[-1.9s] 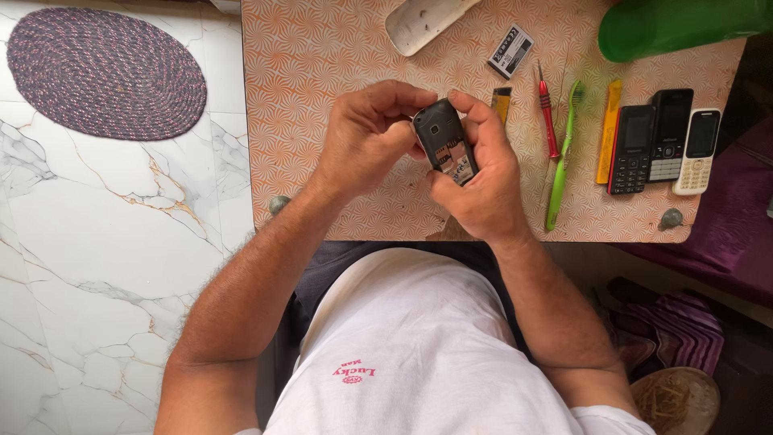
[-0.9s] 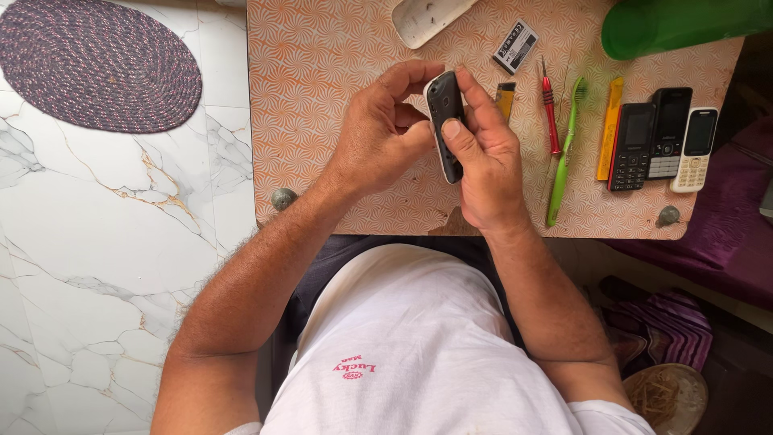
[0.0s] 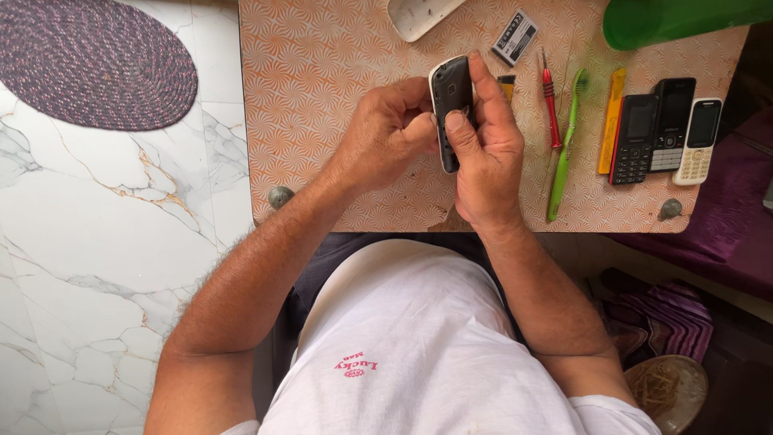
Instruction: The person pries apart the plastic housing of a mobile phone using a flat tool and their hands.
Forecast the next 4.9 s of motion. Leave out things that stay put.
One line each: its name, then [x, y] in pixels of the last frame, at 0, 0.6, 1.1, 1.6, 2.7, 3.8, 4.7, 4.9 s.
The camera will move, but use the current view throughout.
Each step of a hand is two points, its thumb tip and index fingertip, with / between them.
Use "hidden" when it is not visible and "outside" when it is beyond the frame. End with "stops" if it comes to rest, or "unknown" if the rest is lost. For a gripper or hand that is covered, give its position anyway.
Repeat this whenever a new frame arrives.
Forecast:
black and white phone with open back: [453, 112] [448, 115] [450, 132] [452, 134] [458, 138] [479, 107] [464, 111] [461, 107]
left hand: [438, 113]/[455, 105] [432, 120]/[447, 113] [417, 131]/[458, 82] [409, 147]/[448, 100] [418, 139]/[445, 121] [424, 135]/[439, 122] [421, 144]/[452, 85] [419, 135]/[448, 82]
right hand: [450, 120]/[472, 65] [445, 121]/[469, 68] [428, 168]/[448, 108] [429, 168]/[449, 102] [460, 150]/[463, 109] [477, 112]/[514, 62] [480, 96]/[487, 50] [441, 132]/[502, 33]

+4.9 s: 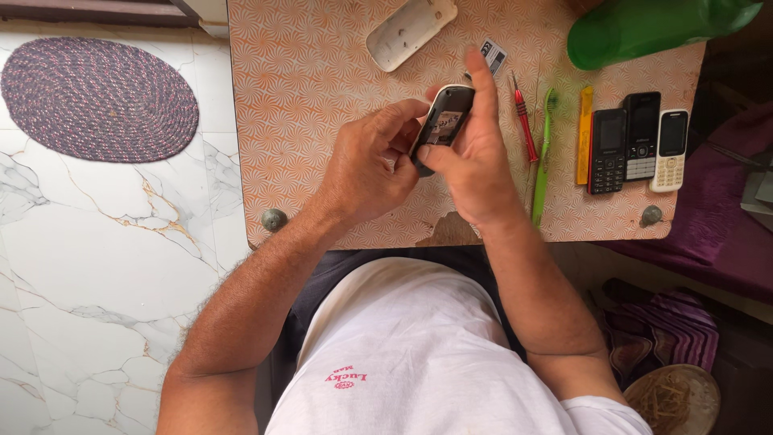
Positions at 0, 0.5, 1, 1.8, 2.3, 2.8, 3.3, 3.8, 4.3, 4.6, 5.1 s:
black and white phone with open back: [442, 128] [431, 139] [428, 139] [416, 152] [408, 152] [407, 165] [424, 137] [423, 149] [422, 147] [422, 149] [409, 147]
left hand: [405, 156]/[428, 106] [404, 167]/[420, 73] [407, 151]/[421, 88] [396, 133]/[401, 111] [378, 136]/[395, 111] [386, 99]/[393, 101] [418, 191]/[437, 90] [412, 206]/[438, 105] [429, 201]/[437, 106] [424, 199]/[439, 107] [416, 191]/[418, 92]
right hand: [425, 151]/[477, 59] [406, 183]/[464, 83] [416, 194]/[446, 84] [417, 210]/[421, 98] [410, 212]/[410, 98] [414, 227]/[402, 112] [430, 171]/[412, 95] [437, 184]/[409, 114] [433, 184]/[409, 112] [434, 189]/[408, 114] [441, 165]/[417, 122]

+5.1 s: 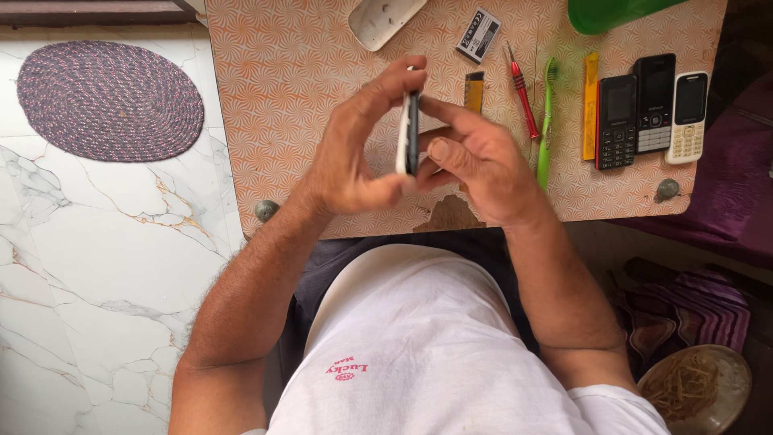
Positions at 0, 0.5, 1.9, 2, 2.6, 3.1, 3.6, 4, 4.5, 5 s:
black and white phone with open back: [408, 130] [406, 133] [435, 124] [435, 123] [430, 122] [427, 121] [421, 116] stops
left hand: [415, 176]/[414, 72] [377, 120]/[428, 112] [387, 117]/[412, 90] [389, 116]/[410, 88] [384, 113]/[400, 77] [390, 110]/[403, 79] [400, 115]/[398, 73] [393, 122]/[400, 68] stops
right hand: [441, 147]/[419, 104] [394, 163]/[398, 100] [422, 144]/[428, 83] [422, 142]/[428, 81] [419, 149]/[437, 84] [411, 152]/[429, 91] [401, 152]/[419, 84] [400, 155]/[422, 82] stops

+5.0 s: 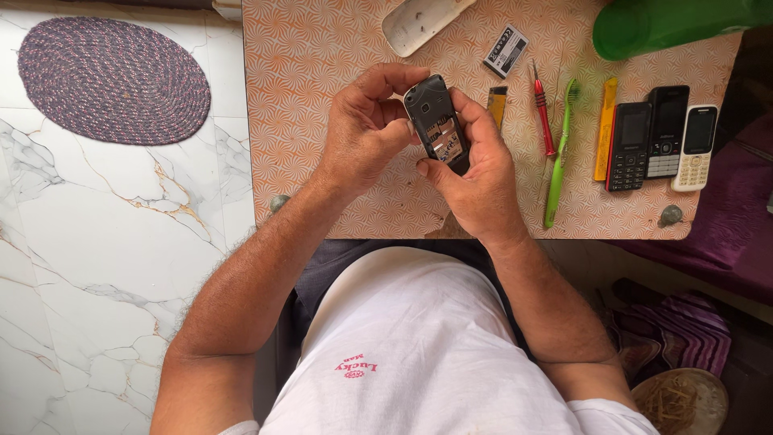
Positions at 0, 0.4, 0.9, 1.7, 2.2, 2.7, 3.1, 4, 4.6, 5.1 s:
black and white phone with open back: [437, 123] [438, 122] [442, 125] [443, 129] [441, 135] [445, 136] [444, 138] [446, 139] [435, 132] [431, 129]
left hand: [410, 126]/[423, 78] [405, 126]/[425, 77] [410, 128]/[430, 79] [423, 147]/[436, 76] [407, 131]/[431, 89] [405, 142]/[435, 91] [400, 145]/[437, 97] [405, 144]/[442, 96] [398, 134]/[424, 87] [399, 128]/[415, 85]
right hand: [416, 164]/[449, 94] [414, 164]/[447, 94] [420, 164]/[451, 93] [421, 158]/[439, 100] [417, 165]/[438, 103] [418, 166]/[443, 107] [417, 166]/[445, 113] [422, 168]/[446, 117] [415, 157]/[438, 105] [414, 150]/[433, 99]

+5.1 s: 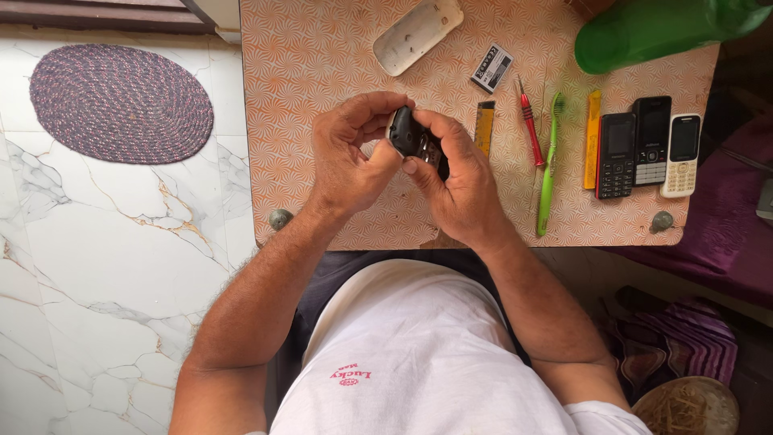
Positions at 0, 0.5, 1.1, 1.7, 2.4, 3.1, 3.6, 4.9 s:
flat yellow metal blade with dark tip: [483, 133] [483, 133] [505, 154] [454, 169] [443, 175] [435, 160] [427, 144] [359, 119]
left hand: [388, 142]/[401, 101] [383, 132]/[397, 100] [386, 127]/[396, 101] [383, 134]/[397, 104] [388, 132]/[397, 102] [385, 132]/[398, 105] [392, 129]/[400, 107] [400, 124]/[398, 118]
right hand: [402, 163]/[418, 114] [470, 183]/[489, 142] [506, 166]/[515, 159] [430, 152]/[435, 139] [426, 155]/[429, 143] [414, 149]/[416, 137] [414, 145]/[414, 136] [403, 128]/[409, 118]

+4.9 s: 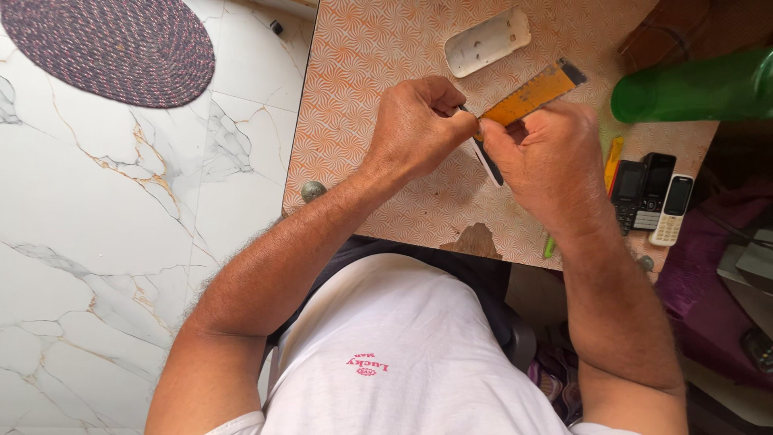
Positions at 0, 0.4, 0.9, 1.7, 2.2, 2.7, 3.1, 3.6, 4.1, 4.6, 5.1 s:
black and white phone with open back: [482, 149] [482, 148] [480, 143] [477, 144] [460, 146] [458, 152] [486, 151] [481, 151] [484, 156] stops
flat yellow metal blade with dark tip: [528, 98] [535, 121] [528, 116] [528, 128] [512, 150] [539, 151] stops
slim yellow plastic blade case: [612, 160] [612, 160] [612, 160] [612, 160] [612, 160] [612, 160] [612, 160] [612, 160] [616, 161] [575, 191] [528, 193]
left hand: [466, 120]/[460, 115] [465, 117]/[459, 108] [465, 117]/[461, 114] [465, 113]/[458, 103] [431, 114]/[437, 97] [425, 124]/[436, 110] [460, 122]/[470, 106] [457, 126]/[465, 107] [460, 130]/[469, 115] stops
right hand: [484, 124]/[489, 116] [494, 140]/[502, 135] [491, 139]/[503, 140] [489, 146]/[496, 147] [498, 189]/[513, 148] [566, 206]/[585, 186] [490, 185]/[528, 153] [613, 168]/[627, 154] [611, 169]/[616, 171] [572, 186]/[561, 165] [524, 204]/[512, 191]

